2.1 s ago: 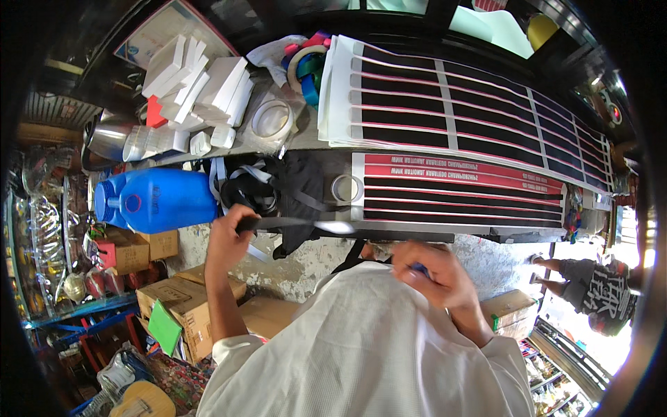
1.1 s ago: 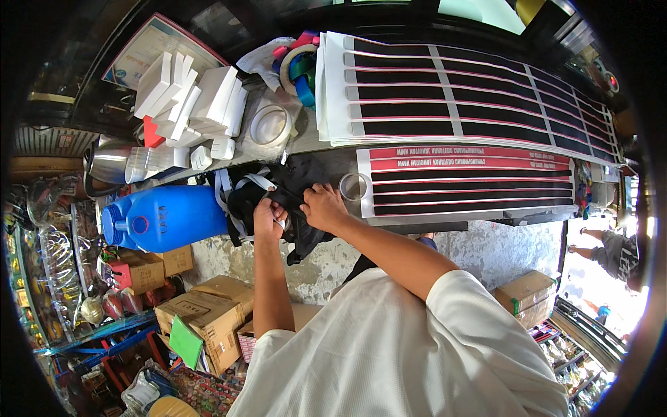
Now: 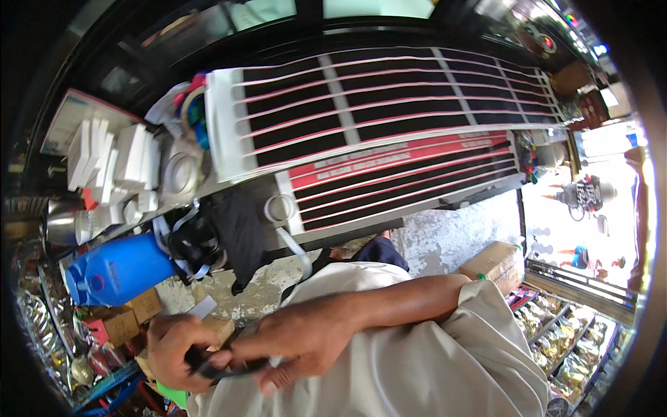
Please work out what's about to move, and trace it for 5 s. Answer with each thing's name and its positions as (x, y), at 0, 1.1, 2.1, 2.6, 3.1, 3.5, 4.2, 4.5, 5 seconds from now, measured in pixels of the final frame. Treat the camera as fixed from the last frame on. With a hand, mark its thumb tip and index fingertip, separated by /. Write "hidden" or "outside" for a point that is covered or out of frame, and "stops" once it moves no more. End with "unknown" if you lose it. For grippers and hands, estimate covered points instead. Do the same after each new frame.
black lanyard strap with white back: (224, 368) (427, 189) (408, 158) (406, 158) (411, 165) (410, 167) (416, 169) (417, 169) (410, 166)
left hand: (220, 350)/(205, 348) (287, 195)/(285, 196) (276, 187)/(271, 188) (272, 191)/(267, 191) (264, 193)/(260, 197) (260, 195)/(256, 197) (255, 195)/(251, 194) (257, 194)/(253, 193) (281, 208)/(276, 193)
right hand: (272, 392)/(253, 365) (522, 186)/(522, 182) (501, 142)/(502, 137) (499, 139)/(501, 136) (496, 140)/(497, 133) (495, 143)/(499, 134) (507, 146)/(508, 138) (505, 147)/(509, 144) (498, 148)/(505, 150)

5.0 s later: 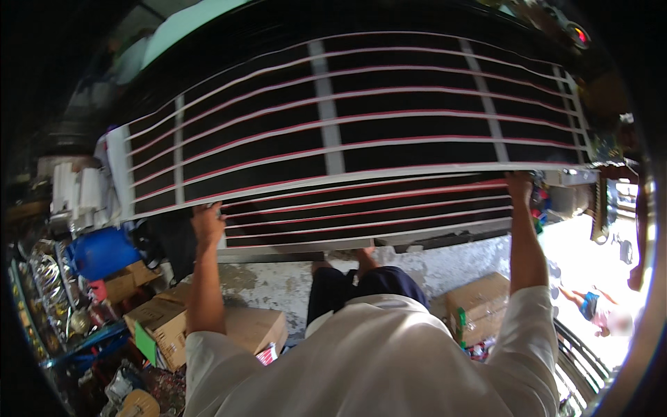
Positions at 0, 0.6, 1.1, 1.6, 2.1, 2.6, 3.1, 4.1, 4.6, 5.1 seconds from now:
black lanyard strap with white back: (365, 186) (365, 185) (374, 182) (375, 183) (374, 182) (371, 185) (350, 168) stops
left hand: (222, 216)/(218, 202) (221, 214)/(219, 202) (219, 213)/(217, 202) (219, 213)/(218, 203) (218, 214)/(217, 203) (220, 213)/(219, 203) (238, 241)/(235, 230) (190, 255)/(191, 253) (146, 242)/(146, 244) (151, 239)/(148, 238)
right hand: (504, 172)/(513, 176) (513, 175)/(515, 177) (513, 178)/(513, 178) (511, 174)/(515, 171) (510, 168)/(512, 168) (514, 169)/(517, 170) (449, 240)/(447, 240) (357, 272)/(354, 269) (341, 273)/(340, 270) (336, 276)/(335, 271)

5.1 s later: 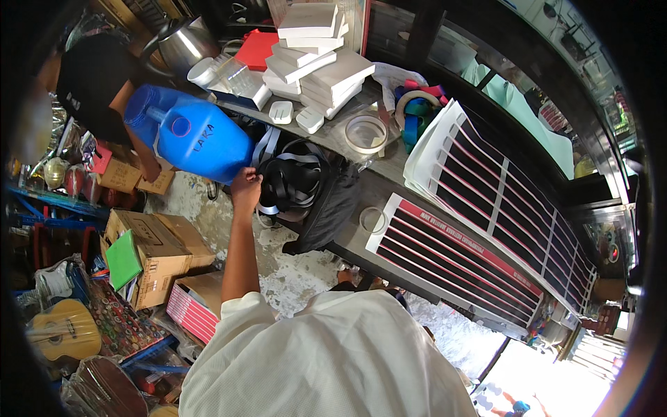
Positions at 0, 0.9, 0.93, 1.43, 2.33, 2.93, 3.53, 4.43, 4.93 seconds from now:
black lanyard strap with white back: (263, 173) (250, 133) (251, 133) (227, 179) (240, 228) (163, 262) (306, 290) (371, 300) (535, 408)
left hand: (261, 175)/(255, 170) (221, 132)/(218, 118) (219, 132)/(215, 117) (163, 135)/(194, 118) (163, 189)/(200, 187) (108, 259)/(131, 255) (251, 188)/(249, 181) (254, 152)/(263, 162) (272, 163)/(261, 158)
right hand: (419, 317)/(418, 313) (413, 318)/(414, 313) (413, 318)/(414, 313) (412, 317)/(414, 311) (326, 239)/(325, 204) (313, 212)/(312, 201) (354, 359)/(364, 345) (498, 382)/(472, 370) outside

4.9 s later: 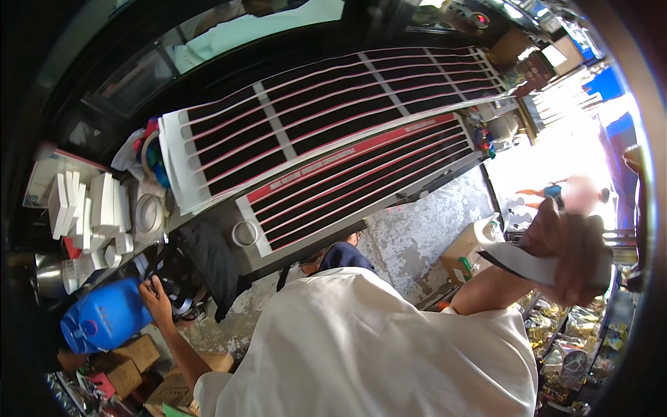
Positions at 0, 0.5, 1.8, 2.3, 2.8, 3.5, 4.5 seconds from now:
black lanyard strap with white back: (526, 265) (394, 346) (388, 203) (394, 184) (389, 169) (372, 152) (339, 150)
left hand: (156, 277)/(149, 281) (315, 317)/(316, 259) (247, 252)/(243, 242) (240, 222)/(242, 224) (216, 222)/(215, 224) (213, 210)/(216, 211) (227, 202)/(222, 199)
right hand: (582, 308)/(573, 297) (424, 353)/(415, 346) (507, 177)/(498, 171) (479, 174)/(476, 176) (469, 138)/(468, 144) (443, 116)/(445, 105) (432, 162)/(434, 154)

